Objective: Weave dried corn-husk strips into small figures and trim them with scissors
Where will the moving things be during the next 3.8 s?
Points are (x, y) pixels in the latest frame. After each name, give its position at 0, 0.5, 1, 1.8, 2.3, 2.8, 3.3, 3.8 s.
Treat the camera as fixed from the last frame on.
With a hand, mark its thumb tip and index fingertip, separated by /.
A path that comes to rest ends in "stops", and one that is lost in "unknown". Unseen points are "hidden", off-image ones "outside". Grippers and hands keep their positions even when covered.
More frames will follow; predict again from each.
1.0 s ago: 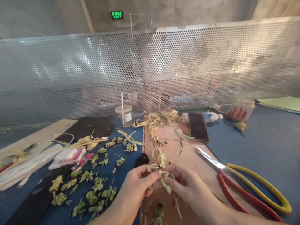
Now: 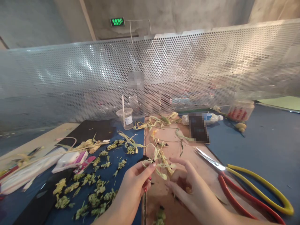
partly woven corn-husk figure: (155, 165) (156, 167) (156, 168) (155, 166) (156, 165) (158, 166) (159, 169) (163, 174)
left hand: (155, 164)/(156, 169) (156, 165)/(157, 172) (157, 168)/(158, 172) (157, 165)/(155, 172) (155, 166)/(153, 173) (154, 167)/(145, 176) (157, 167)/(156, 176) (162, 175)/(161, 180)
right hand: (168, 181)/(167, 164) (171, 187)/(165, 186) (174, 190)/(167, 193) (180, 176)/(172, 181) (173, 187)/(171, 191) (178, 178)/(166, 182) (179, 178)/(166, 178) (174, 173)/(173, 176)

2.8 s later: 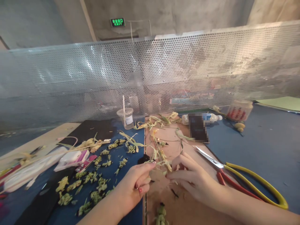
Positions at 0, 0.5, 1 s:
partly woven corn-husk figure: (158, 164) (159, 167) (163, 171)
left hand: (154, 165)/(146, 173) (157, 165)/(156, 173) (162, 173)/(161, 177)
right hand: (177, 176)/(166, 180) (178, 175)/(166, 175) (174, 170)/(173, 173)

